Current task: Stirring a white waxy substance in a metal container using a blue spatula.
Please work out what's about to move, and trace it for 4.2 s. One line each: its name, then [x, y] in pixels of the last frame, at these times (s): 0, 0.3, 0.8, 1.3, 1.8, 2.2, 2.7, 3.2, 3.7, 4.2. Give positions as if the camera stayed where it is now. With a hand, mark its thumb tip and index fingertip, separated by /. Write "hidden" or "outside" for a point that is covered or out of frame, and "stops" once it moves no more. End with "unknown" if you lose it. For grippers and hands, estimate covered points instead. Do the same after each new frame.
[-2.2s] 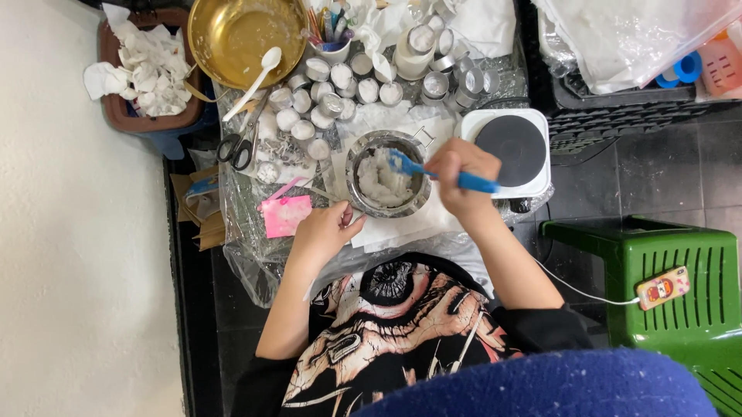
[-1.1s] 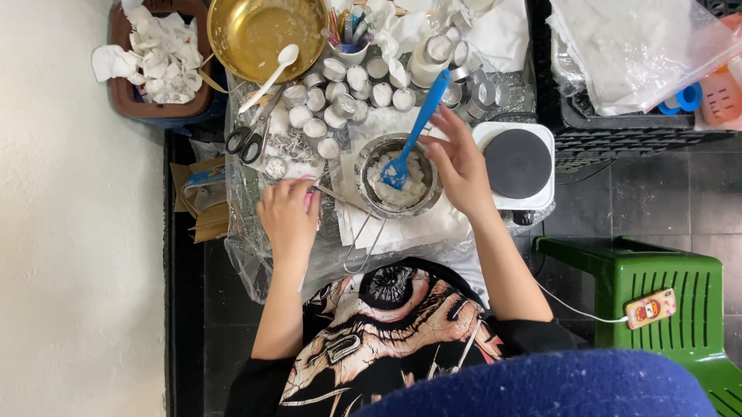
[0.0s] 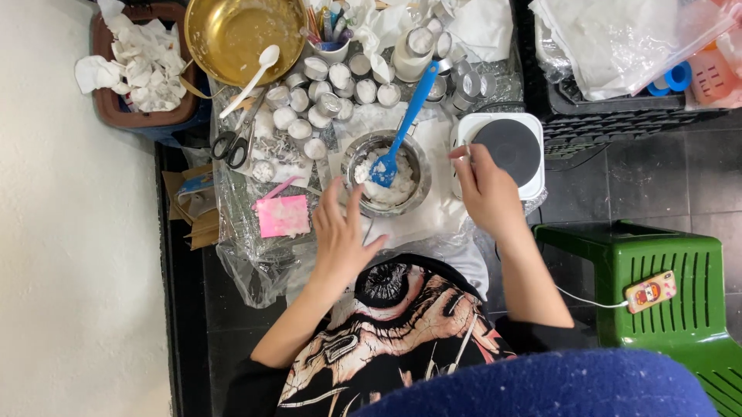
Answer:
small thin metal scraper: [467, 152] [420, 110] [423, 137] [427, 164] [426, 180] [428, 186] [427, 192] [424, 201] [433, 187] [426, 200]
left hand: [386, 232]/[357, 187] [356, 218]/[340, 194] [348, 208]/[331, 186] [347, 207]/[332, 187] [349, 207]/[332, 186] [355, 208]/[338, 189] [369, 214]/[348, 196] [378, 213]/[356, 198] stops
right hand: [456, 164]/[452, 157] [413, 115]/[406, 103] [443, 171]/[445, 155] [436, 165]/[434, 160] [435, 183]/[435, 182] [438, 190]/[437, 190] [437, 196]/[435, 197] [433, 202]/[428, 204] [444, 196]/[442, 190] [435, 207]/[433, 202]

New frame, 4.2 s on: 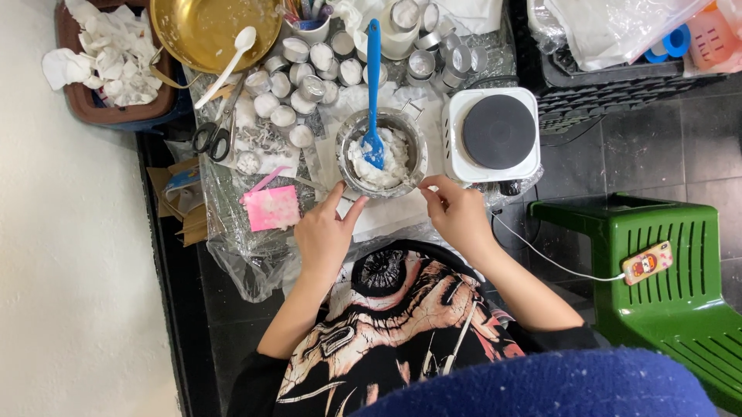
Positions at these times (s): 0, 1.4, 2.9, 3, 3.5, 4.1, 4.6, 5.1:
steel melting pot with wire handle: [381, 153] [389, 155] [372, 166] stops
small thin metal scraper: [415, 185] [402, 196] [341, 146] [339, 144] [336, 147] [333, 158] [344, 160] [350, 156]
left hand: [364, 201]/[342, 184] [403, 213]/[402, 205] [353, 211]/[317, 157] [354, 213]/[322, 156] [353, 213]/[324, 156] [349, 212]/[327, 159] [350, 210]/[332, 147] [348, 206]/[325, 156]
right hand: [425, 193]/[423, 187] [415, 201]/[413, 193] [356, 151]/[353, 145] [353, 146]/[351, 143] [352, 149]/[347, 146] [347, 160]/[344, 155] [360, 160]/[354, 154] [361, 153]/[358, 148]

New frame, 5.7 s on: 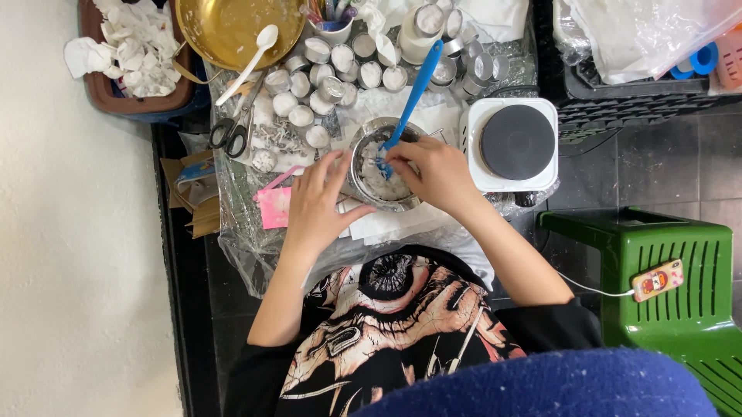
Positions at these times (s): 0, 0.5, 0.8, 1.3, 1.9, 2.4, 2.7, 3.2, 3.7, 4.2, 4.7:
blue spatula: [409, 107] [409, 107] [409, 107] [409, 107] [401, 105] [426, 160] [453, 157] [435, 207] [450, 170] [470, 193] [436, 186]
steel melting pot with wire handle: [390, 164] [393, 166] [393, 165] [394, 164] [394, 164] [391, 165] [393, 165] [407, 161] [408, 161] [405, 165] [408, 167]
small thin metal scraper: [378, 159] [395, 160] [392, 130] [374, 161] hidden hidden hidden hidden hidden hidden hidden
left hand: [371, 209]/[349, 149] [374, 180]/[373, 171] [373, 179]/[354, 141] [360, 182]/[355, 161] [300, 173]/[295, 168] [360, 209]/[347, 190] [366, 212]/[350, 210] [384, 209]/[370, 206] stops
right hand: [394, 163]/[391, 160] [419, 162]/[420, 157] [404, 139]/[403, 133] [391, 171]/[387, 163] [391, 99]/[396, 84] [420, 174]/[419, 162] [446, 151]/[447, 149] [425, 194]/[430, 202] [462, 146]/[457, 157] [487, 178]/[477, 186] [447, 169]/[442, 172]

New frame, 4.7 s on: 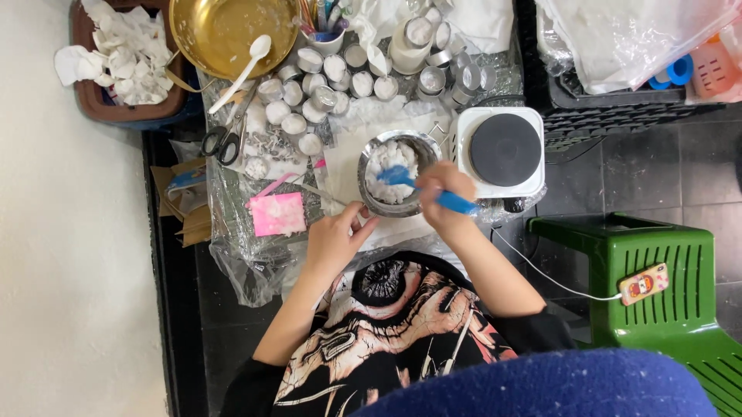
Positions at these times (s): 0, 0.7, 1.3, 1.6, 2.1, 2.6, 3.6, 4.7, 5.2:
blue spatula: [427, 190] [456, 183] [424, 173] [422, 172] [441, 172] [426, 165] [443, 167] [443, 195] [446, 186]
right hand: [438, 175]/[433, 178] [463, 161]/[451, 170] [426, 153]/[424, 160] [426, 153]/[423, 160] [437, 164]/[442, 162] [421, 173]/[423, 165] [464, 150]/[450, 162] [440, 184]/[449, 183] [434, 183]/[447, 175]

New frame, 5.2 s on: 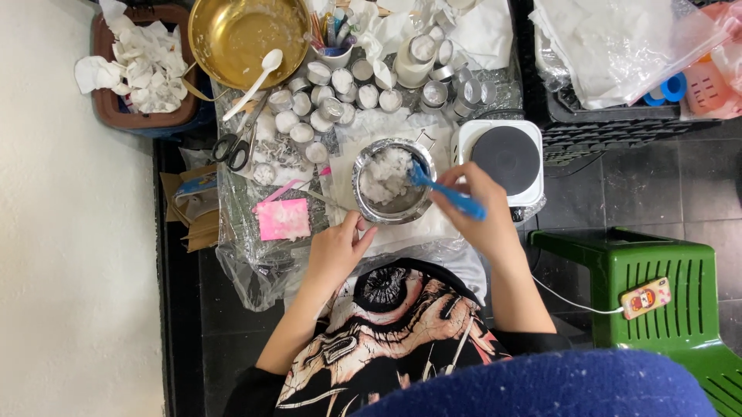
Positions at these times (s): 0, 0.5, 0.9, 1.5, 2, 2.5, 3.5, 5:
blue spatula: [445, 191] [440, 178] [405, 183] [445, 183] [422, 201] [419, 190] [449, 195] [469, 180]
steel melting pot with wire handle: [394, 181] [391, 180] [388, 177] [388, 177] [375, 174] [375, 173] [375, 180] [375, 181]
left hand: [375, 230]/[359, 226] [376, 235]/[361, 227] [372, 231]/[356, 224] [372, 230]/[356, 228] [370, 232]/[356, 234] [368, 232]/[353, 233] [367, 236]/[349, 241] [356, 237]/[338, 235]
right hand: [434, 189]/[447, 181] [432, 174]/[428, 167] [401, 185]/[394, 184] [439, 178]/[436, 179] [429, 193]/[421, 193] [434, 181]/[424, 185] [462, 194]/[450, 195] [476, 178]/[460, 186]

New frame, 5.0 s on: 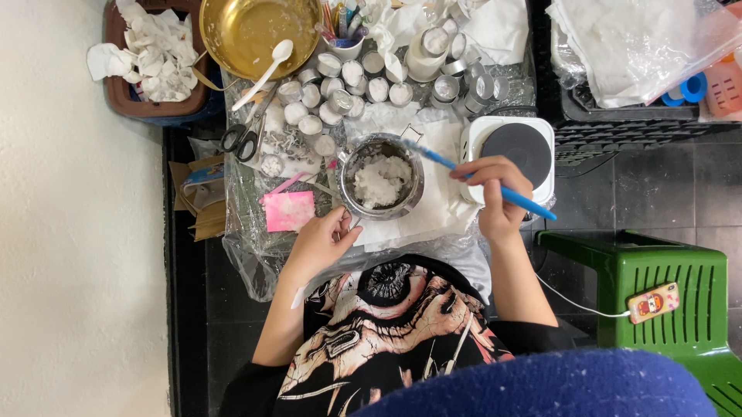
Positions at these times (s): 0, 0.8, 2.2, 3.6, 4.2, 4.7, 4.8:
blue spatula: [478, 178] [476, 177] [457, 192] [448, 196] [427, 188] [458, 188] [452, 206]
steel melting pot with wire handle: [381, 176] [381, 176] [394, 177] [387, 175] [397, 178] stops
left hand: [361, 231]/[343, 230] [361, 231]/[343, 228] [372, 231]/[355, 230] [377, 232]/[359, 238] [377, 230]/[362, 229] stops
right hand: [485, 176]/[468, 184] [484, 174]/[468, 181] [459, 175]/[442, 191] [454, 202]/[444, 201] [422, 193]/[424, 193] [462, 174]/[444, 187] [459, 186]/[441, 201]

